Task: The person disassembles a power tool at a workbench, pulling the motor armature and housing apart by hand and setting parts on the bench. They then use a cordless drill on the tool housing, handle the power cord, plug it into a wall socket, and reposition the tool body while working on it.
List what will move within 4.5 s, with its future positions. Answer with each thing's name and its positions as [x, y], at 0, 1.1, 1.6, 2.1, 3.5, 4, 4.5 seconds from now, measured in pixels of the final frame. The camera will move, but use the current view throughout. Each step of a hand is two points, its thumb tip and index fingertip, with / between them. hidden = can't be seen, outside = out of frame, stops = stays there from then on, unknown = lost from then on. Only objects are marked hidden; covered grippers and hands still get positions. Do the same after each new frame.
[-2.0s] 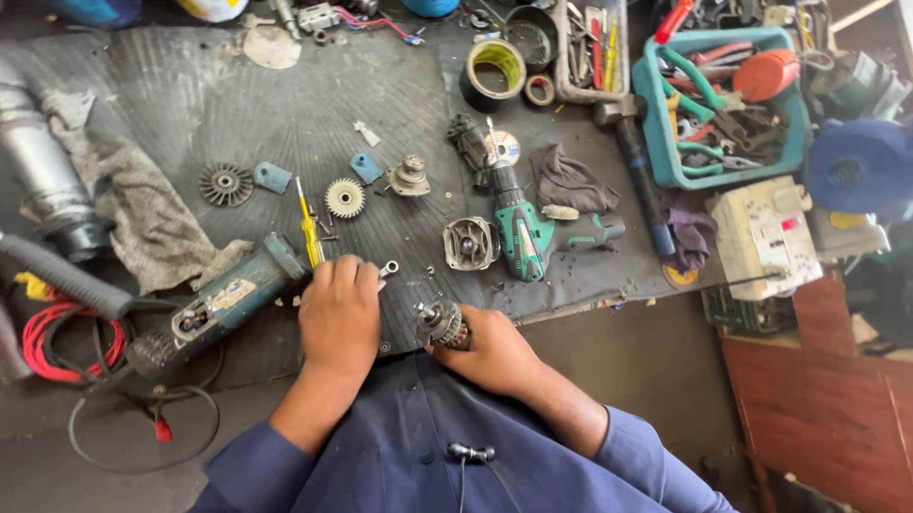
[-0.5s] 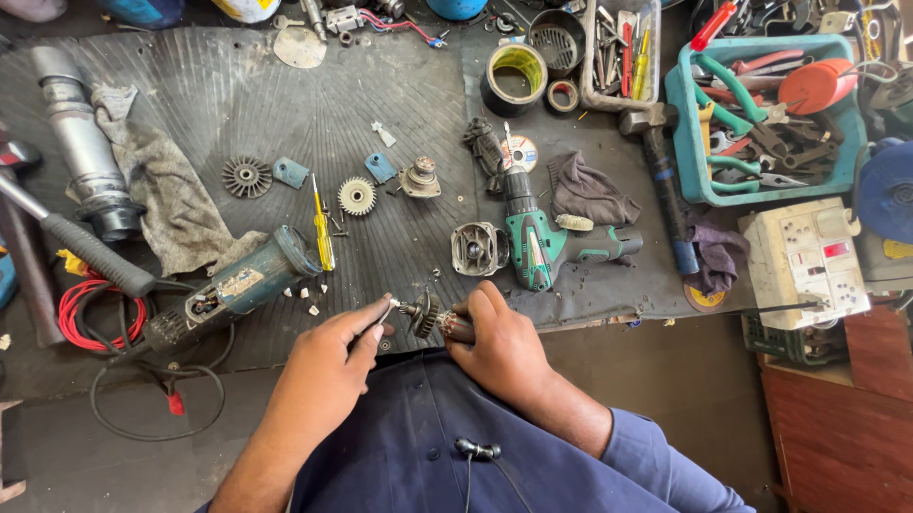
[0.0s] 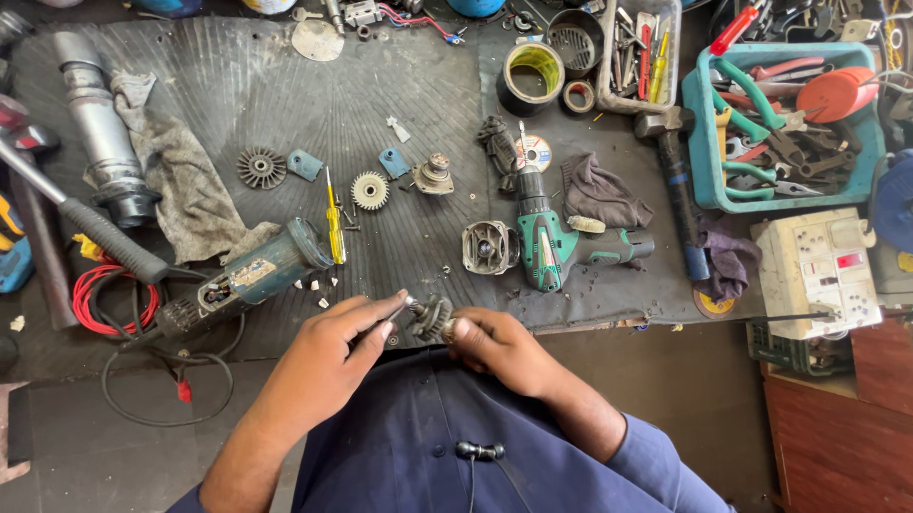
motor armature with fan: [444, 325] [456, 322] [474, 333] [496, 352] [455, 375] [388, 405] [357, 411]
silver combination wrench: [399, 306] [406, 289] [431, 305] hidden hidden [351, 349] [325, 362]
left hand: [387, 330]/[401, 294] [400, 316]/[409, 283] [416, 328]/[423, 299] [447, 349]/[474, 308] [447, 357]/[473, 292] [379, 426]/[396, 372] [369, 415]/[393, 402]
right hand: [449, 338]/[450, 332] [469, 317]/[460, 346] [494, 331]/[478, 346] [483, 408]/[481, 385] [456, 418]/[480, 418] [402, 432]/[416, 424] [366, 437]/[362, 426]

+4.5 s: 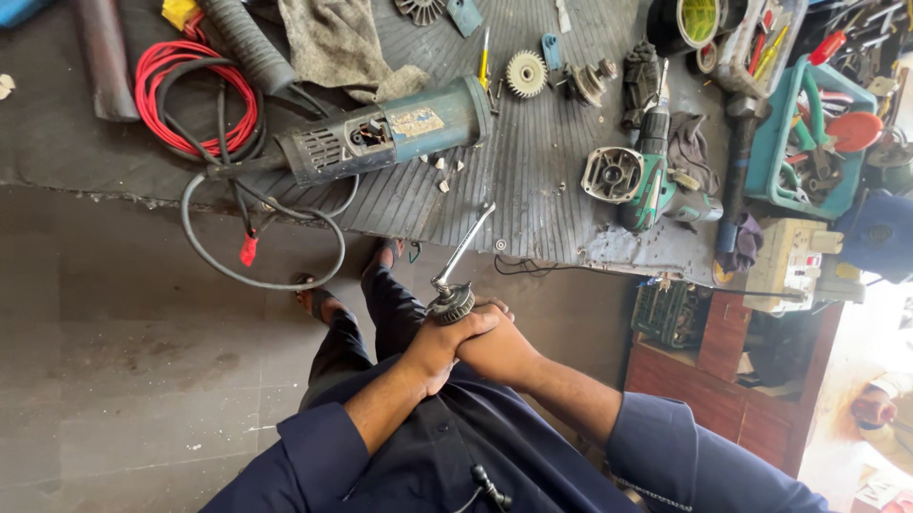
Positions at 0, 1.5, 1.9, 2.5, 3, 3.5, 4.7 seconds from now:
motor armature with fan: [452, 306] [699, 259] [744, 279] outside outside outside hidden
silver combination wrench: [464, 247] [577, 130] stops
teal angle grinder body with cord: [392, 133] [392, 133] [392, 133] [392, 133] [392, 133] [392, 133] [461, 285]
left hand: [498, 310]/[511, 302] [778, 310]/[775, 171] [842, 348]/[876, 179] outside outside unknown
right hand: [446, 334]/[436, 323] [662, 325]/[628, 306] [690, 329]/[637, 310] [899, 278]/[825, 154] [899, 284]/[859, 166] outside [461, 350]/[482, 188]

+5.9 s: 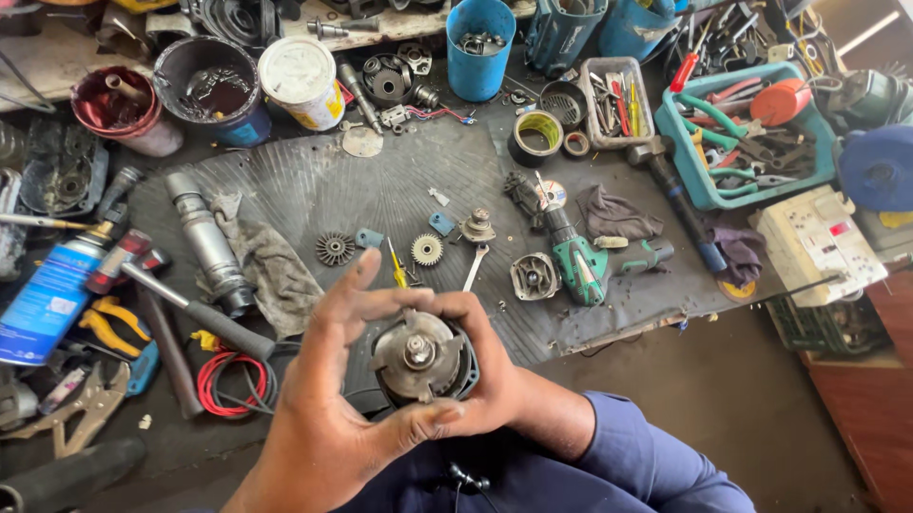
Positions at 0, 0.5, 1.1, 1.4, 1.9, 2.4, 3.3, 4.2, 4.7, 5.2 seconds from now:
motor armature with fan: [418, 356] [490, 355] [490, 354] [494, 354] [487, 348] [494, 349] [492, 356] [484, 353] [472, 334] [473, 349]
teal angle grinder body with cord: [449, 378] [502, 366] [498, 364] [493, 364] [487, 356] [491, 358] [488, 358] [483, 365] [469, 342] [481, 372]
left hand: [454, 421]/[365, 264] [485, 434]/[503, 370] [470, 415]/[498, 355] [474, 413]/[447, 342] [474, 385]/[447, 334] [482, 395]/[479, 378] [490, 410]/[451, 322] [488, 413]/[470, 386] [451, 393]/[406, 328] [440, 390]/[438, 365]
right hand: [431, 432]/[430, 315] [500, 438]/[469, 277] [493, 438]/[463, 289] [493, 433]/[486, 304] [524, 378]/[472, 301] [523, 316]/[464, 325] [521, 313]/[454, 328] [517, 327]/[451, 322] [472, 397]/[474, 320] [456, 429]/[431, 302]

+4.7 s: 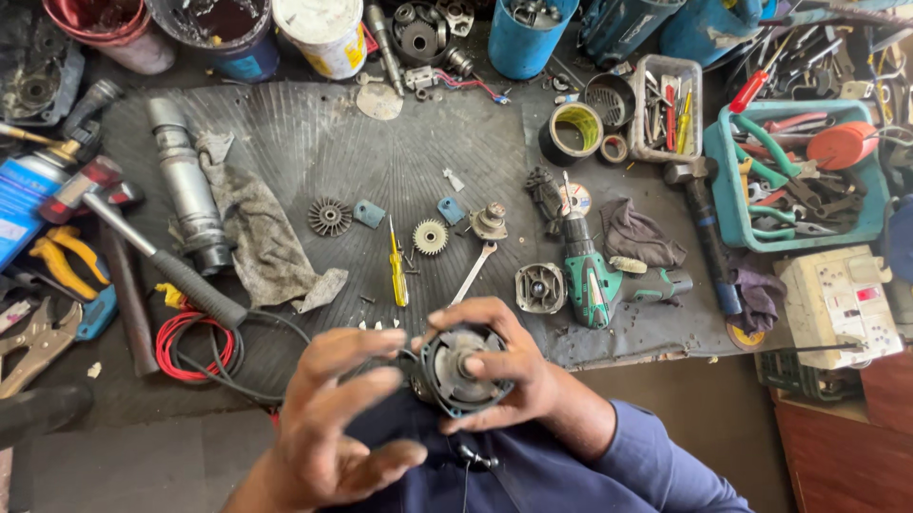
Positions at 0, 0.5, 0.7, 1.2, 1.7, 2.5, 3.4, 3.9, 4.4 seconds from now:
motor armature with fan: [465, 368] [467, 408] [468, 406] [448, 409] [432, 412] [330, 394] hidden hidden hidden
teal angle grinder body with cord: [459, 375] [466, 401] [464, 401] [452, 400] [432, 418] [356, 397] [304, 441] [333, 445] [401, 436]
metal grinder gear head: [541, 288] [541, 288] [541, 288] [541, 288] [541, 288] [535, 292] [332, 499] [381, 480] [502, 348]
left hand: [431, 448]/[390, 371] [419, 453]/[422, 422] [413, 443]/[407, 416] [436, 453]/[497, 405] [319, 471]/[316, 409] [401, 442]/[399, 365] [304, 487]/[301, 416] [341, 492]/[336, 420] [392, 450]/[410, 393]
right hand: [451, 432]/[472, 362] [427, 460]/[424, 315] [424, 459]/[420, 322] [421, 453]/[410, 343] [417, 469]/[421, 353] [554, 328]/[545, 262] outside/[338, 425] outside/[394, 430] [540, 436]/[428, 346]

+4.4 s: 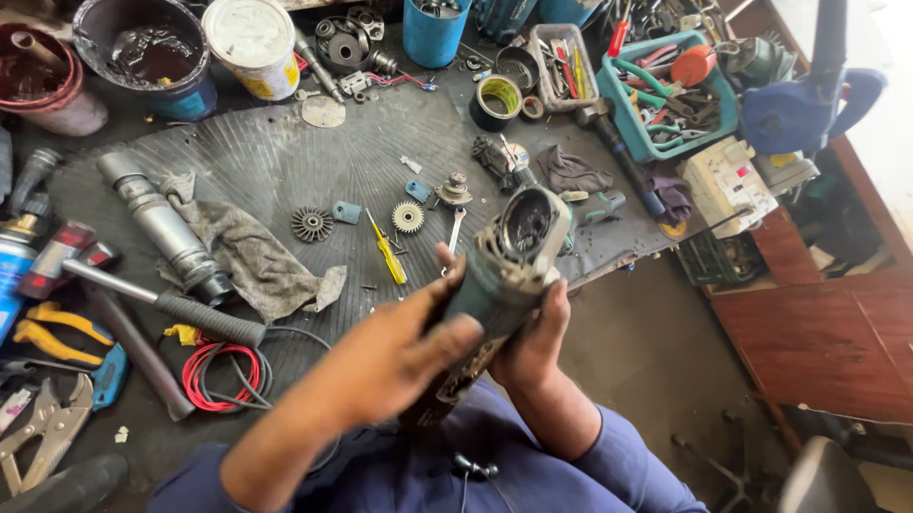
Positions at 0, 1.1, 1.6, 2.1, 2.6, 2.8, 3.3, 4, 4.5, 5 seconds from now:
teal angle grinder body with cord: [471, 328] [511, 329] [510, 332] [511, 335] [531, 296] [538, 281] [555, 248] [447, 325] [436, 315] [436, 315]
metal grinder gear head: [525, 235] [528, 238] [529, 239] [554, 213] [595, 266] [603, 279] [646, 175] [522, 285] stops
left hand: [475, 326]/[460, 305] [555, 209]/[533, 203] [557, 210]/[532, 205] [620, 216]/[583, 190] [662, 269]/[649, 275] [669, 272]/[651, 266] [533, 328]/[487, 261] [406, 373]/[389, 325] [378, 295]/[378, 284] [409, 257]/[404, 254]
right hand: [572, 283]/[465, 261] [500, 324]/[470, 288] [502, 331]/[468, 274] [529, 332]/[479, 318] [700, 335]/[598, 299] [733, 323]/[621, 269] [674, 220]/[593, 176] [519, 322]/[503, 269] [528, 322]/[508, 252] [565, 248]/[572, 204]

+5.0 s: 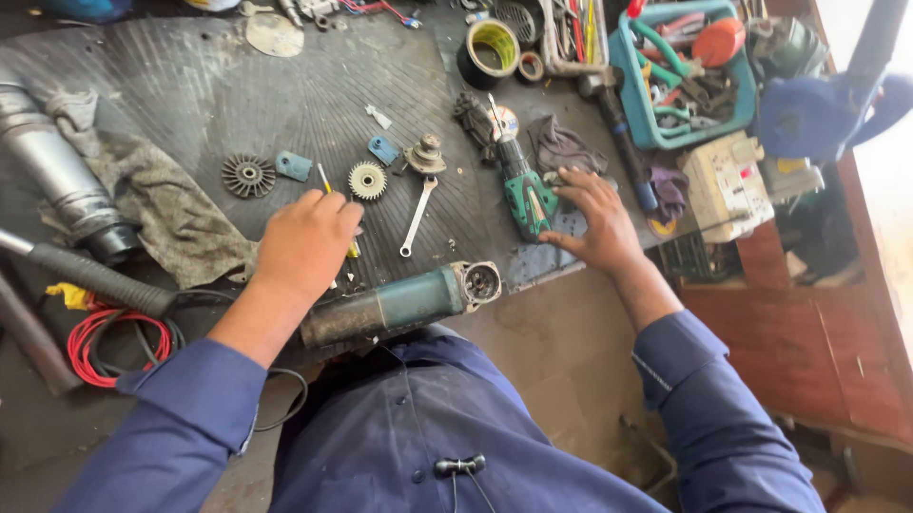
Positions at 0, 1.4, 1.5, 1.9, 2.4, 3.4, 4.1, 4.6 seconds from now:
green cordless drill: [531, 200] [645, 238] [640, 241] [635, 249] [622, 254] [599, 259] [588, 259] [581, 265]
small dark screw: hidden [501, 300] [502, 304] [513, 312] [513, 320] [477, 297] hidden hidden
left hand: [358, 232]/[351, 228] [498, 318]/[497, 304] [498, 318]/[495, 306] [506, 321]/[504, 310] [502, 331]/[505, 319] [471, 301]/[478, 304] [450, 282]/[429, 283] [424, 259]/[413, 269]
right hand: [541, 239]/[556, 189] [642, 271]/[612, 275] [639, 273]/[612, 275] [636, 279]/[610, 284] [622, 284]/[600, 288] [593, 293]/[572, 295] [582, 300]/[558, 297] [573, 307]/[564, 306]

